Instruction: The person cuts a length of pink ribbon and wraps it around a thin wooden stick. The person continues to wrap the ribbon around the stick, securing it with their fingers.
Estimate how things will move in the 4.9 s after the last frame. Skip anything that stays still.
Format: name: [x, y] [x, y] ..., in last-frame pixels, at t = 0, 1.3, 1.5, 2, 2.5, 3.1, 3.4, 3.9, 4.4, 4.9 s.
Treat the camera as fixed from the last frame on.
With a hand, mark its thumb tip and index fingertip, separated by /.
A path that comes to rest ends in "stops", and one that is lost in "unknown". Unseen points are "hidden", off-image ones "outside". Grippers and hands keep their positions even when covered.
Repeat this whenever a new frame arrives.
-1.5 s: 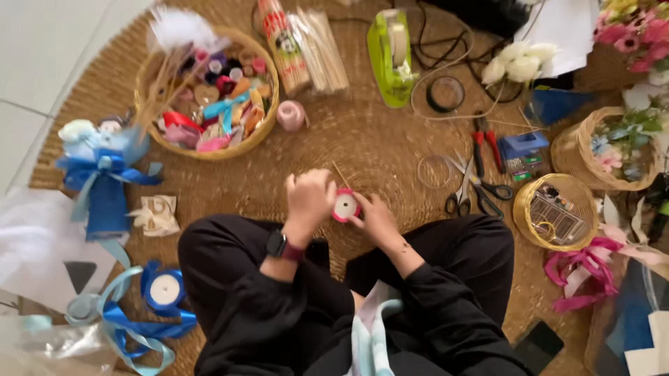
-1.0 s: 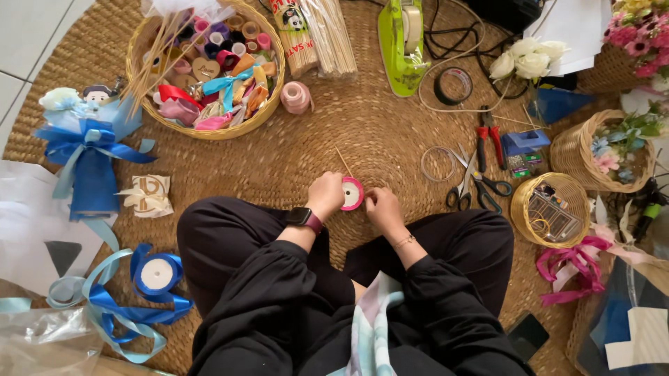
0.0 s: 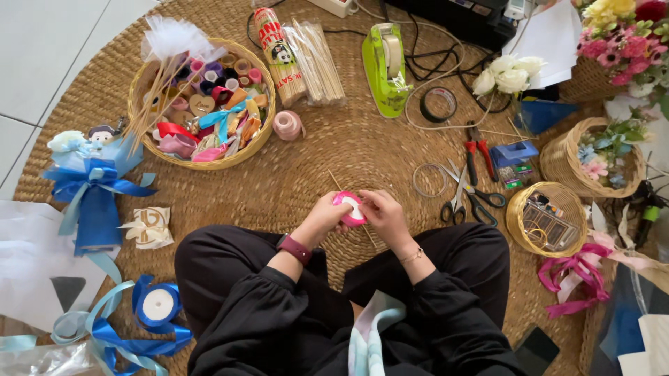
pink ribbon on a white spool: [350, 209] [358, 212] [357, 212] [360, 203] [357, 204] [362, 266] [342, 263] stops
left hand: [351, 207]/[347, 198] [371, 205]/[365, 191] [372, 219]/[364, 195] [371, 216]/[364, 184] [370, 213]/[368, 179] [361, 213]/[365, 186] [367, 208]/[369, 185] [367, 205]/[363, 199] [349, 191]/[349, 205] [349, 202]/[348, 211]
right hand: [361, 207]/[360, 193] [374, 195]/[372, 197] [377, 195]/[376, 195] [383, 195]/[380, 195] [403, 183]/[400, 184] [378, 195]/[376, 195] [374, 196]/[373, 196] [375, 196]/[373, 195] [367, 203]/[367, 201] [363, 207]/[362, 206]

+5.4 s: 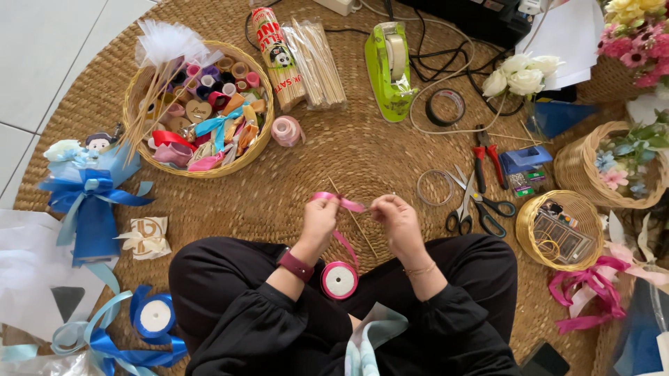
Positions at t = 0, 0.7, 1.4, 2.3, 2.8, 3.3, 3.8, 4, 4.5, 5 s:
left hand: [337, 199]/[344, 208] [334, 200]/[335, 213] [335, 201]/[335, 216] [334, 203]/[334, 215] [335, 203]/[336, 215] [341, 202]/[344, 211] [350, 201]/[350, 211] [362, 231]/[357, 243] [346, 258]/[339, 260] [360, 214]/[357, 218]
right hand: [378, 202]/[375, 203] [587, 255]/[589, 253] [577, 275]/[572, 269] [559, 267]/[564, 258] [536, 271]/[547, 258] [524, 275]/[544, 255] [490, 219]/[497, 197] [370, 230]/[365, 198] [355, 247]/[352, 248] [364, 215]/[365, 205]

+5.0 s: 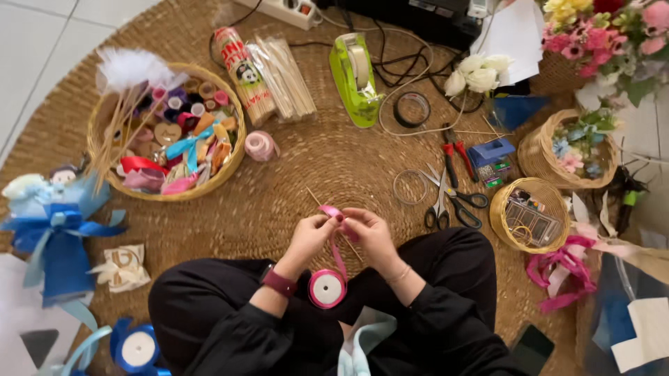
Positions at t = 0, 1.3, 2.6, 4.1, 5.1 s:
small black-handled scissors: [438, 206] [433, 199] [356, 229] [344, 234] [352, 233]
left hand: [340, 219]/[338, 223] [323, 204]/[325, 201] [309, 206]/[310, 186] [323, 221]/[314, 178] [335, 216]/[334, 208]
right hand: [344, 220]/[344, 210] [427, 213]/[435, 205] [345, 241]/[344, 230] [354, 253]/[335, 244] [368, 253]/[342, 243]

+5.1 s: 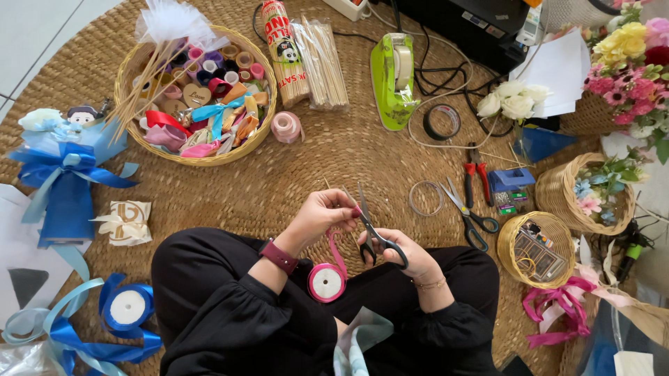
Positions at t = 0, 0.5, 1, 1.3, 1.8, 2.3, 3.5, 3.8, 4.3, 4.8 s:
left hand: [355, 212]/[355, 204] [354, 213]/[354, 204] [353, 218]/[358, 186] [349, 223]/[367, 207] [352, 225]/[365, 217] [354, 209]/[355, 211] [358, 213]/[351, 217] [352, 215]/[344, 219] [355, 212]/[354, 200] [356, 213]/[354, 209]

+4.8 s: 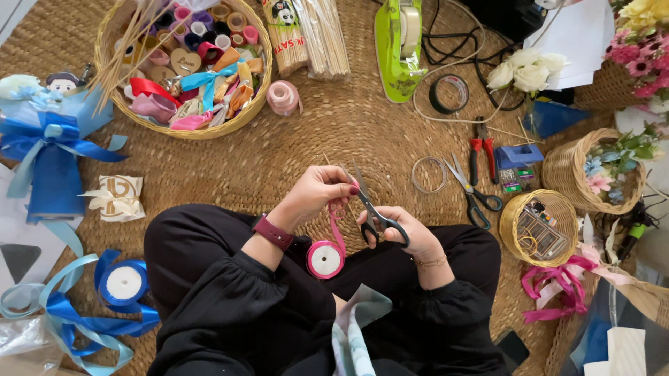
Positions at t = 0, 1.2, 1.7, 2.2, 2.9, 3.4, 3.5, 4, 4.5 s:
small black-handled scissors: [373, 215] [373, 221] [374, 219] [373, 218] [440, 176] stops
left hand: [356, 190]/[354, 186] [357, 198]/[353, 196] [357, 197]/[353, 196] [355, 198]/[353, 195] [358, 188]/[356, 183] [360, 183]/[353, 183] [362, 183]/[353, 181] [331, 174]/[331, 162] [350, 198]/[351, 181]
right hand: [387, 236]/[359, 221] [383, 243]/[362, 228] [377, 242]/[365, 228] [382, 242]/[362, 227] [331, 223]/[330, 206] [333, 204]/[330, 203] [335, 202]/[333, 202] [342, 197]/[341, 198] [359, 198]/[362, 192]

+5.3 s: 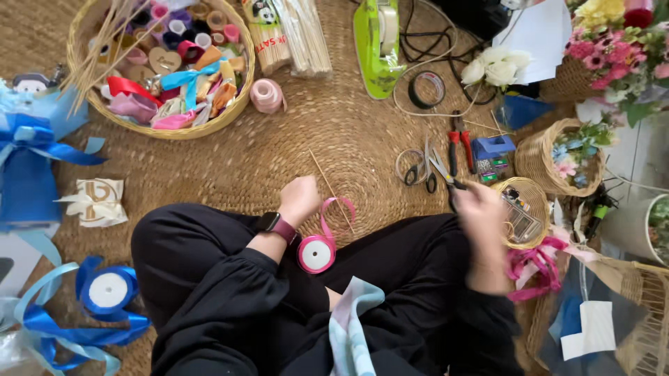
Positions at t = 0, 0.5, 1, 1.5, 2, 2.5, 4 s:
thin wooden stick: [331, 192] [331, 192] [331, 192] [331, 192] [334, 190] [340, 197] [337, 222]
left hand: [315, 192]/[313, 193] [334, 206]/[332, 188] [327, 185]/[328, 192] [322, 166]/[333, 156] [341, 183]/[338, 185] [341, 176]/[342, 177] [346, 193]/[354, 185]
right hand: [453, 196]/[463, 182] [335, 204]/[340, 199] [380, 179]/[374, 173] [376, 212]/[370, 209] [364, 199]/[365, 205] [347, 196]/[345, 195] [362, 174]/[366, 174]

